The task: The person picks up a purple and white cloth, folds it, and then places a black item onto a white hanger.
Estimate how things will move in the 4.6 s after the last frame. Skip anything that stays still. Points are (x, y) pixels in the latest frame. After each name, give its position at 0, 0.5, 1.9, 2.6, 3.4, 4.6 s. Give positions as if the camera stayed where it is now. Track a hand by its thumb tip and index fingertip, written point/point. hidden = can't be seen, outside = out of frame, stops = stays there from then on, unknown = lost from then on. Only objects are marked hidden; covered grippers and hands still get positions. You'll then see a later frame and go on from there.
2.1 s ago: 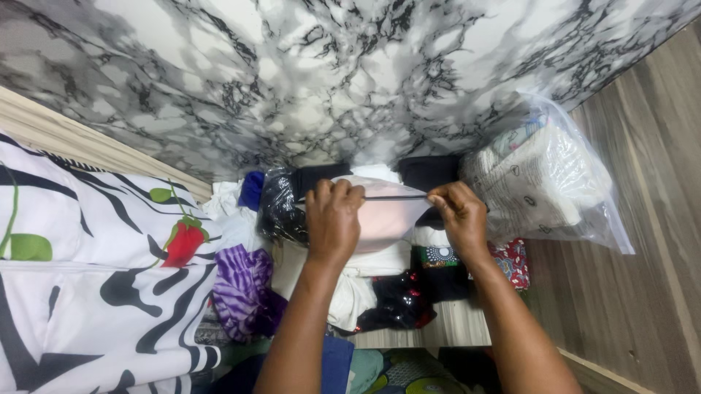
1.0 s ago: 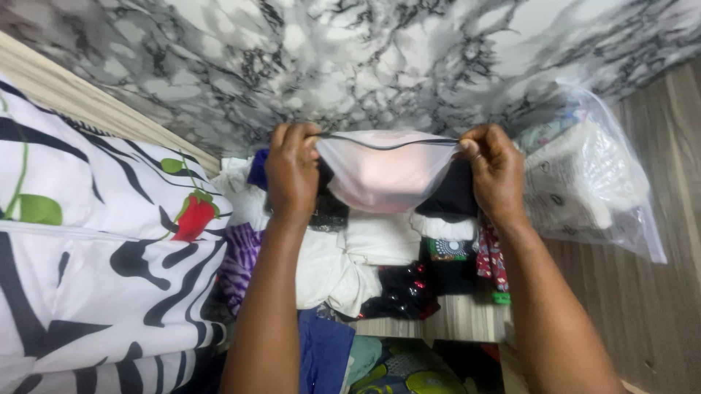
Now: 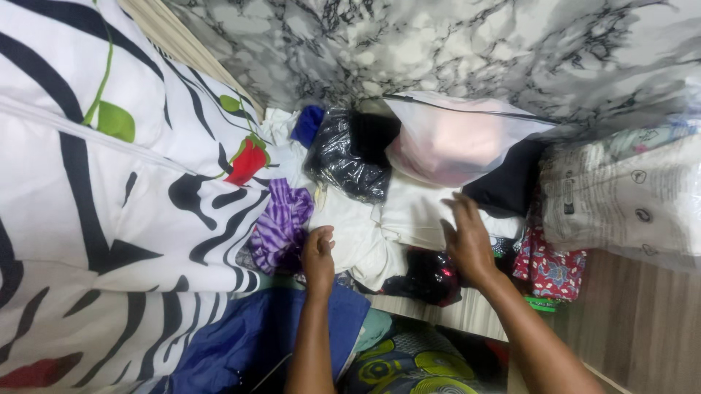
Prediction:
frosted zip bag with pink clothes: (456, 138) (456, 138) (447, 165) (458, 131) (454, 136) (454, 136)
left hand: (325, 236)/(331, 229) (341, 248)/(347, 243) (348, 241)/(355, 237) (348, 254)/(351, 248) (350, 265)/(350, 258) (318, 291)/(321, 282)
right hand: (444, 223)/(444, 203) (467, 186)/(516, 149) (468, 187)/(474, 170) (470, 157)/(487, 152) (418, 261)/(408, 240) (427, 264)/(431, 244)

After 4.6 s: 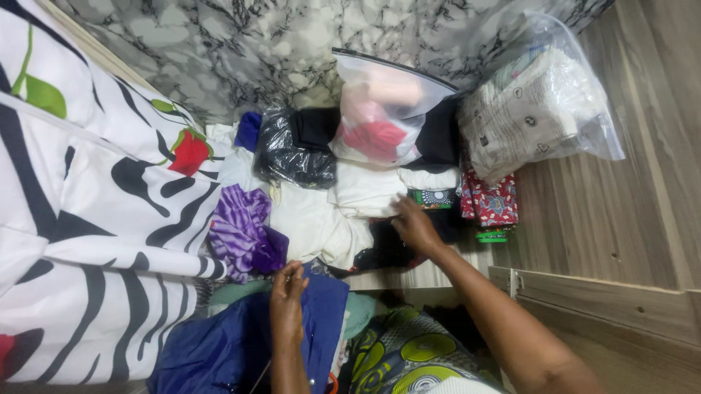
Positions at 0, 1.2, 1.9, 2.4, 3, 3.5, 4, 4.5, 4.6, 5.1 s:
frosted zip bag with pink clothes: (383, 109) (383, 95) (411, 84) (374, 93) (381, 96) stops
purple and white tie-dye cloth: (244, 231) (244, 231) (244, 231) (244, 231) (244, 231) (245, 219) (334, 255) (386, 170) (382, 164) (417, 228)
left hand: (298, 270)/(299, 263) (313, 258)/(315, 252) (328, 239)/(332, 234) (330, 242)/(330, 238) (286, 257)/(282, 249) (250, 239)/(242, 226) (330, 240)/(333, 220) (373, 196)/(356, 167) (339, 185)/(320, 160) (144, 198)/(129, 173)
right hand: (394, 223)/(392, 204) (394, 109)/(398, 94) (418, 104)/(424, 91) (394, 113)/(396, 103) (413, 193)/(413, 184) (433, 211)/(430, 209) (382, 245)/(373, 229) (368, 227)/(375, 196) (400, 193)/(391, 183) (569, 111)/(559, 130)

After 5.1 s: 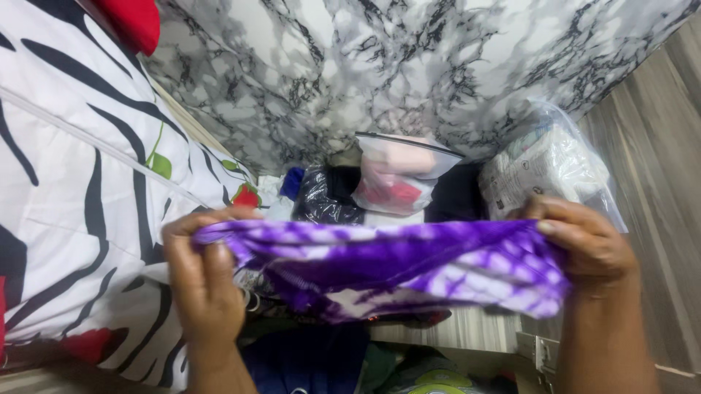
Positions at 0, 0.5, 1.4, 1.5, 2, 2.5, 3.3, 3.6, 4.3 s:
purple and white tie-dye cloth: (394, 266) (372, 261) (384, 228) (385, 224) (391, 232) (426, 255) (385, 222) (403, 292) (411, 262)
left hand: (226, 228)/(221, 213) (320, 319)/(332, 323) (238, 235)/(225, 215) (225, 230)/(210, 199) (243, 240)/(236, 211) (226, 282)/(225, 271) (393, 250)/(386, 225) (379, 267)/(397, 241) (334, 273)/(337, 258)
right hand: (543, 192)/(538, 206) (449, 269)/(435, 272) (561, 150)/(577, 137) (585, 150)/(609, 124) (577, 183)/(581, 163) (664, 185)/(665, 174) (402, 252)/(394, 229) (414, 267)/(402, 234) (494, 223)/(475, 210)

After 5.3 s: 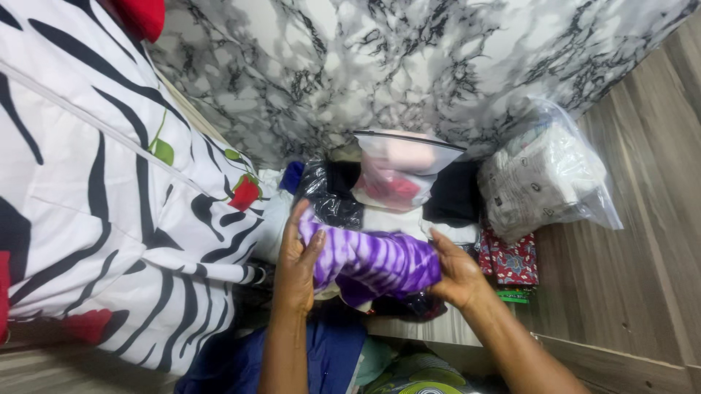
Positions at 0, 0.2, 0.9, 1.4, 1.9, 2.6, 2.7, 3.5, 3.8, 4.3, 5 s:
purple and white tie-dye cloth: (372, 260) (375, 253) (396, 263) (375, 239) (379, 243) (371, 245) (364, 251) (409, 249) (419, 244) (414, 268) (397, 299)
left hand: (320, 234)/(298, 202) (336, 256)/(325, 209) (344, 259)/(348, 240) (337, 245)/(335, 234) (335, 288)/(344, 274) (354, 274)/(348, 265) (347, 278)/(337, 276) (369, 257)/(367, 245) (374, 251)/(367, 237) (372, 280)/(362, 258) (353, 307)/(342, 291)
right hand: (427, 230)/(405, 234) (428, 233)/(436, 193) (450, 243)/(445, 225) (408, 223)/(405, 212) (412, 267)/(406, 266) (381, 261)/(371, 247) (379, 270)/(370, 252) (409, 293)/(395, 273) (426, 277)/(421, 267) (427, 288)/(429, 279) (413, 317)/(410, 302)

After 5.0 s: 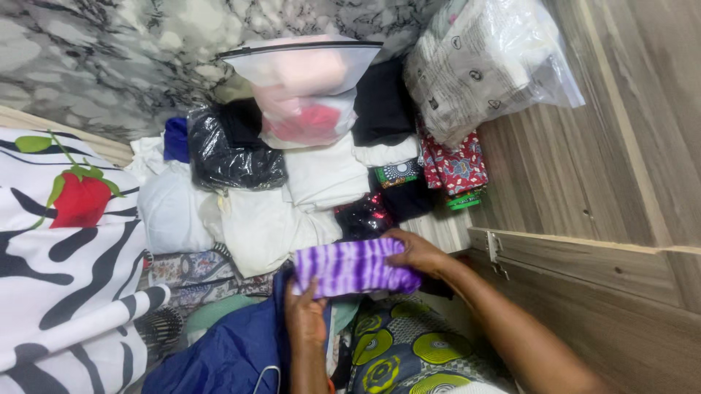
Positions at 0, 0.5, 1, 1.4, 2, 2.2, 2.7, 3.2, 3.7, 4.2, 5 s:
purple and white tie-dye cloth: (354, 268) (376, 225) (372, 209) (374, 202) (352, 160) (351, 156) (353, 162) (342, 165) stops
left hand: (315, 281)/(300, 265) (346, 247)/(338, 233) (360, 244)/(344, 232) (357, 223)/(337, 218) (350, 193)/(328, 168) (351, 179)/(331, 160) (354, 181)/(329, 159) (337, 226)/(310, 206) (352, 249)/(337, 235) (331, 276)/(320, 265) (328, 281)/(325, 269)
right hand: (384, 266)/(378, 248) (408, 213)/(408, 193) (403, 187)/(397, 168) (406, 176)/(395, 160) (378, 168)/(374, 144) (368, 177)/(366, 146) (374, 179)/(374, 149) (367, 151)/(367, 126) (354, 175)/(346, 150) (359, 189)/(345, 160) (329, 110)/(326, 90)

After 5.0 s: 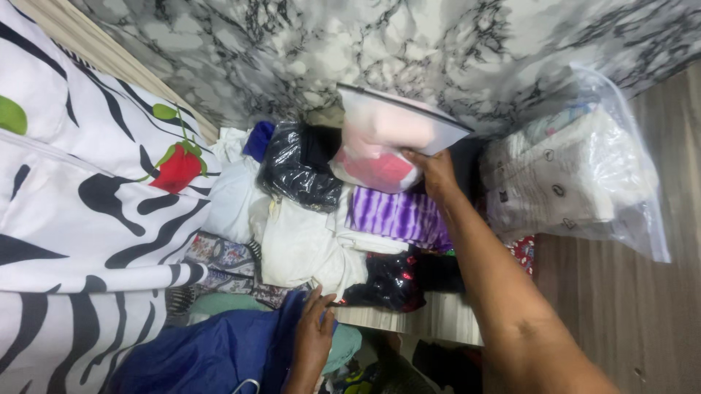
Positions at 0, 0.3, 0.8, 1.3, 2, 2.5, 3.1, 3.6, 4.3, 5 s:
frosted zip bag with pink clothes: (390, 138) (411, 131) (450, 158) (412, 137) (381, 119) (370, 153) stops
white wire hanger: (245, 386) (245, 386) (245, 386) (245, 386) (245, 386) (245, 386) (245, 386) outside (296, 371) (393, 351)
left hand: (331, 311)/(333, 298) (334, 303)/(336, 289) (382, 278)/(383, 262) (367, 268)/(372, 255) (371, 271)/(370, 260) (386, 296)/(384, 285) outside outside outside outside
right hand: (402, 158)/(405, 140) (432, 154)/(438, 138) (432, 181)/(448, 180) (422, 165)/(428, 157) (397, 160)/(409, 132) (427, 239)/(431, 227) outside outside outside outside

